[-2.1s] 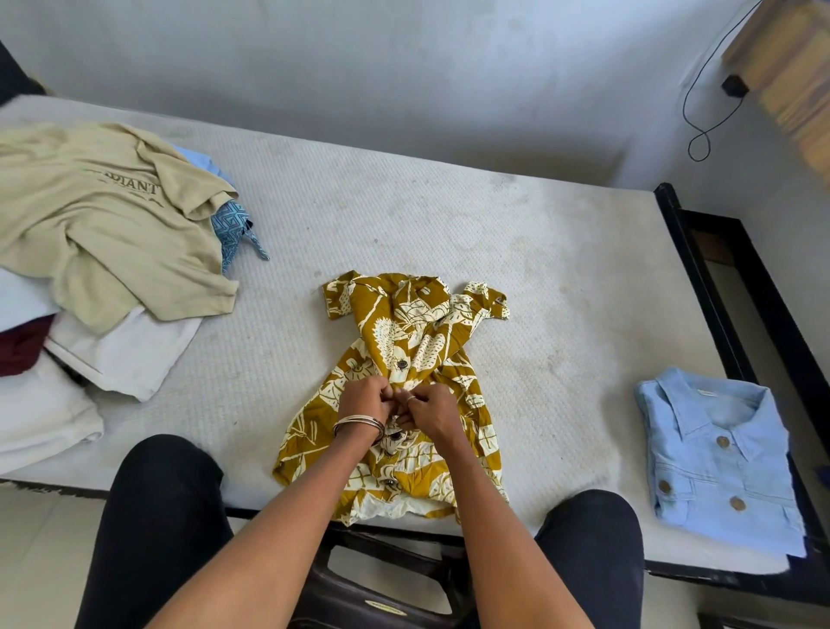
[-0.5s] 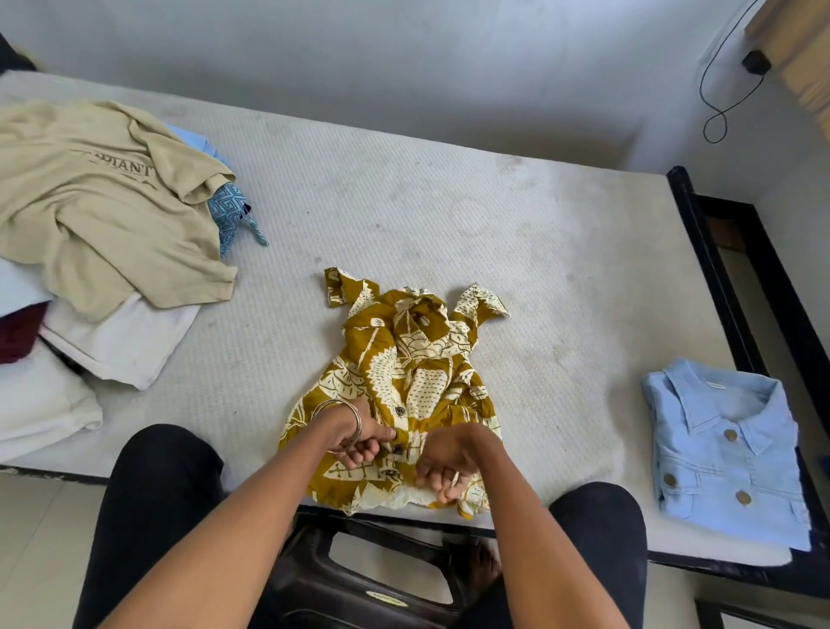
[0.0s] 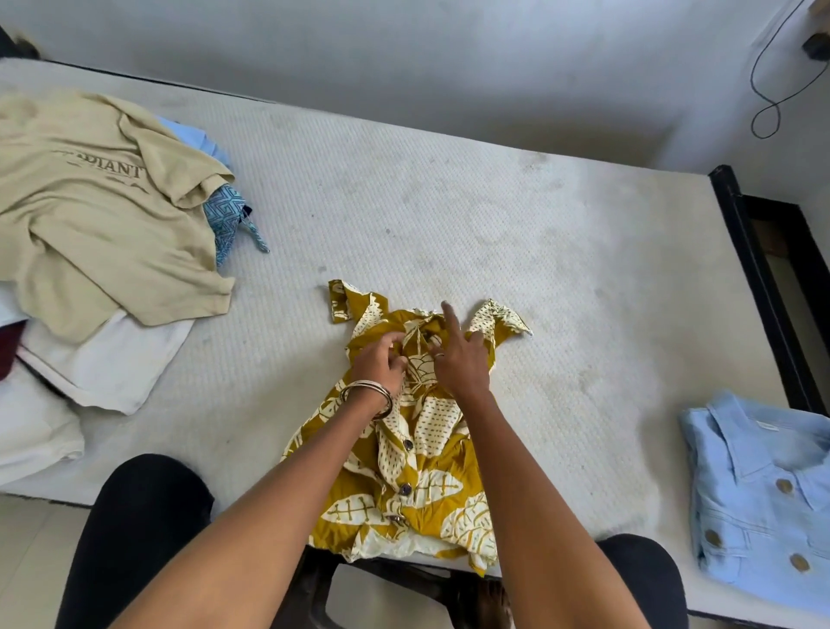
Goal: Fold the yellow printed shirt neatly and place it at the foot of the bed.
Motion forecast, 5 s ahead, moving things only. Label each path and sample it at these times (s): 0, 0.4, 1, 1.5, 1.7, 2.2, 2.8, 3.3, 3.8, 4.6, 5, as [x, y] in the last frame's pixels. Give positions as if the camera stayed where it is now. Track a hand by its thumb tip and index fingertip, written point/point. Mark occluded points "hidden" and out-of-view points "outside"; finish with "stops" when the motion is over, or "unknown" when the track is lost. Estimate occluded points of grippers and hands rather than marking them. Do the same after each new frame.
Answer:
yellow printed shirt: [410, 434] [419, 433] [419, 444] [417, 448] [416, 447] [413, 447] [412, 450] [413, 447] [416, 444] [413, 459] [412, 457]
left hand: [404, 355]/[405, 331] [428, 339]/[413, 354] [428, 345]/[442, 333] [392, 380]/[415, 327] [393, 381]/[426, 332] [377, 360]/[389, 319] [377, 351]/[392, 323] [378, 339]/[380, 322] [355, 328]/[368, 312] [383, 460]/[384, 400] [358, 340]/[361, 335]
right hand: [433, 349]/[445, 313] [456, 339]/[463, 357] [492, 358]/[488, 333] [498, 356]/[500, 330] [507, 334]/[505, 307] [498, 367]/[484, 370] [477, 374]/[480, 352] [497, 368]/[494, 361] [485, 367]/[486, 353] [456, 429]/[457, 428] [503, 407]/[491, 384]

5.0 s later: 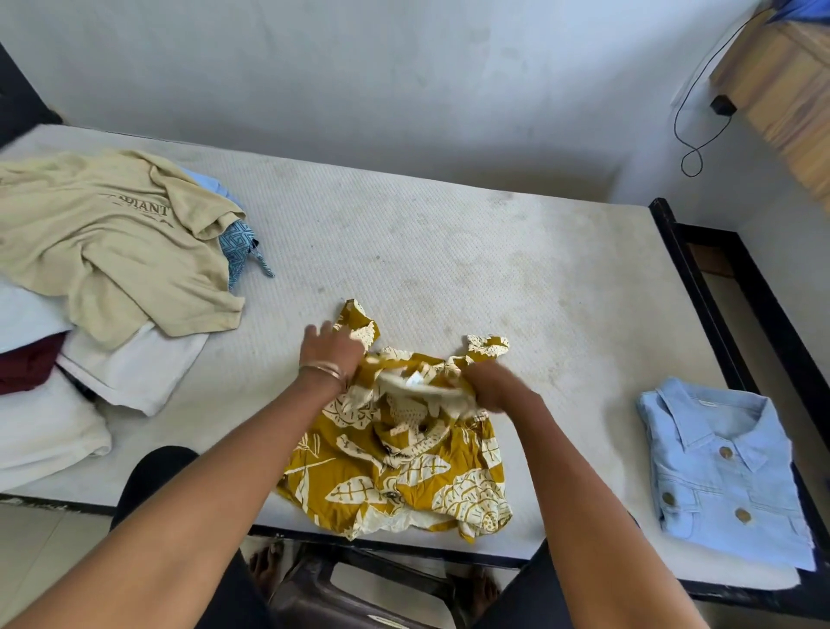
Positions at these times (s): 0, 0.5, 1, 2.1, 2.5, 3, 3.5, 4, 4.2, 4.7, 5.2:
yellow printed shirt: [405, 438] [434, 225] [391, 393] [403, 331] [400, 390] [401, 388] [411, 378] [411, 360] [410, 379] [412, 371] [413, 362]
left hand: [356, 336]/[358, 334] [291, 77]/[306, 54] [256, 408]/[251, 396] [286, 367]/[281, 336] [271, 467]/[259, 463] [337, 370]/[332, 368] [382, 287]/[367, 273] [334, 227]/[337, 218] [364, 243]/[351, 252] [404, 263]/[395, 255] [363, 245]/[344, 245]
right hand: [480, 389]/[469, 372] [605, 151]/[601, 124] [510, 420]/[515, 402] [507, 387]/[497, 372] [498, 481]/[490, 471] [465, 403]/[465, 403] [474, 289]/[494, 299] [498, 258]/[504, 251] [486, 271]/[505, 273] [483, 273]/[488, 286] [488, 277]/[494, 282]

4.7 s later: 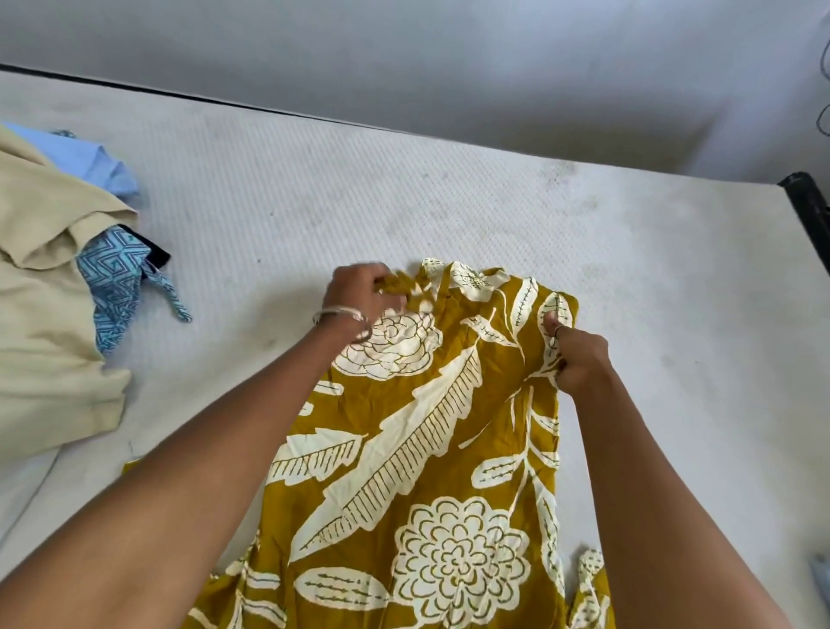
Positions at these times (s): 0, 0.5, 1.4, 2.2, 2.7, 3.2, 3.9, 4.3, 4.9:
yellow printed shirt: [421, 480] [424, 459] [421, 540] [404, 578] [401, 487] [395, 483] [393, 504] [395, 543] [395, 592]
left hand: [409, 297]/[394, 279] [341, 261]/[313, 257] outside [285, 617]/outside [501, 550]/[476, 501] [473, 529]/[461, 510] outside/[380, 559] outside outside/[282, 607]
right hand: [540, 312]/[544, 328] [549, 321]/[556, 324] outside outside [537, 445]/[548, 422] [492, 357]/[488, 318] [479, 580]/[502, 565] outside outside

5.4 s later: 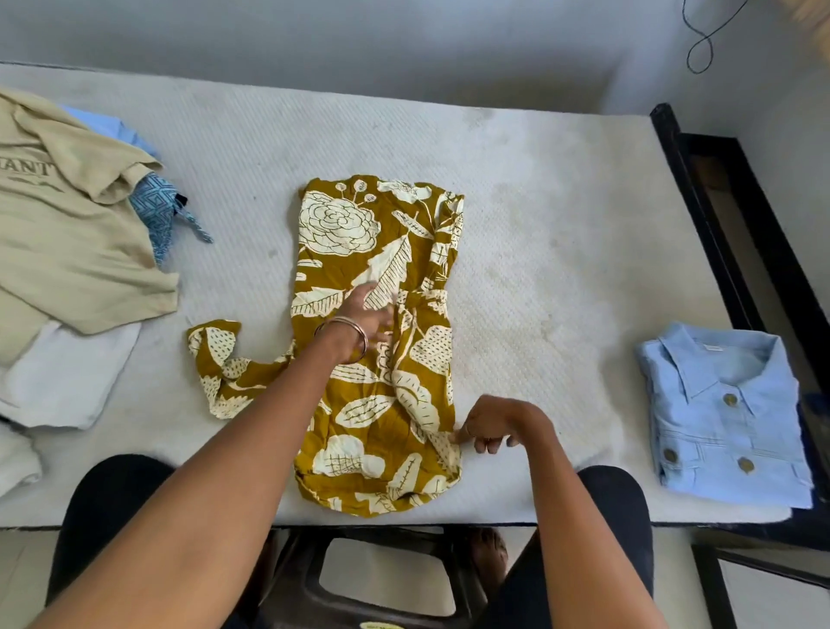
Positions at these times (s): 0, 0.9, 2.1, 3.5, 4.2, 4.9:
yellow printed shirt: [379, 345] [369, 343] [366, 339] [386, 341] [393, 357] [395, 354]
left hand: [393, 311]/[379, 288] [309, 369]/[293, 330] [305, 339]/[295, 342] [298, 428]/[279, 427] [326, 449]/[346, 405] [354, 453]/[379, 410]
right hand: [456, 435]/[474, 443] [427, 353]/[437, 347] [325, 247]/[345, 225] [293, 402]/[294, 380] [414, 404]/[443, 377] [467, 401]/[478, 392]

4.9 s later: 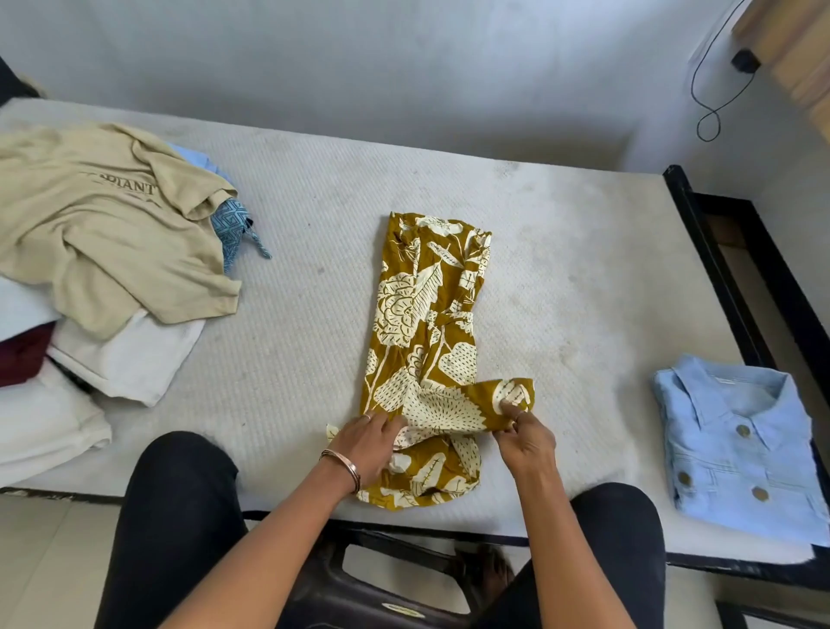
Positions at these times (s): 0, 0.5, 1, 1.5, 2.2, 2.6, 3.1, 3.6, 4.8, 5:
left hand: [383, 448]/[408, 411] [409, 411]/[377, 408] [381, 394]/[373, 411] [378, 340]/[366, 351] [383, 317]/[372, 303] [357, 409]/[355, 402] [365, 443]/[358, 451] [382, 481]/[372, 461] [384, 464]/[376, 463] [381, 444]/[379, 442]
right hand: [489, 407]/[499, 401] [422, 291]/[423, 293] [410, 356]/[422, 361] [410, 316]/[428, 310] [442, 330]/[454, 318] [481, 406]/[484, 418] [457, 464]/[463, 471] [461, 450]/[449, 440] [423, 482]/[424, 471] [423, 469]/[429, 453]

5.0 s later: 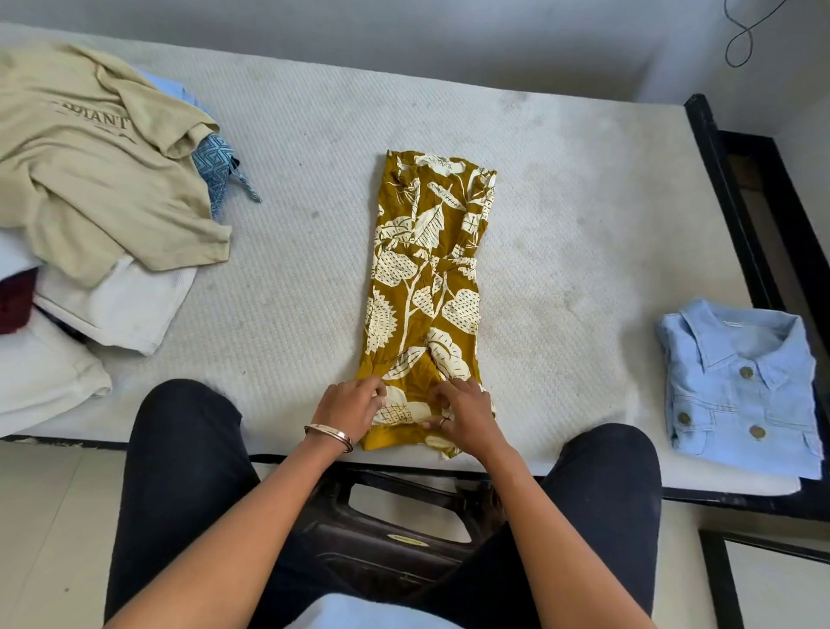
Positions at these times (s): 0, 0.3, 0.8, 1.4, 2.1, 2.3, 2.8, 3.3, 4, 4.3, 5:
yellow printed shirt: [424, 303] [424, 302] [425, 289] [425, 275] [425, 296] [424, 293] [423, 308] [422, 318] [422, 319] [422, 343] [422, 294]
left hand: [383, 389]/[381, 387] [383, 312]/[381, 310] [418, 206]/[423, 187] [396, 171]/[390, 155] [365, 207]/[383, 199] [375, 199]/[393, 184] [398, 252]/[420, 244] [339, 378]/[370, 355] [356, 405]/[389, 380] [373, 409]/[356, 412] [393, 247]/[363, 242]
right hand: [425, 412]/[431, 397] [466, 314]/[462, 314] [474, 198]/[479, 201] [474, 174]/[485, 168] [497, 228]/[481, 213] [486, 212]/[475, 194] [472, 272]/[458, 255] [507, 391]/[492, 369] [454, 416]/[448, 399] [487, 403]/[459, 411] [479, 254]/[488, 271]

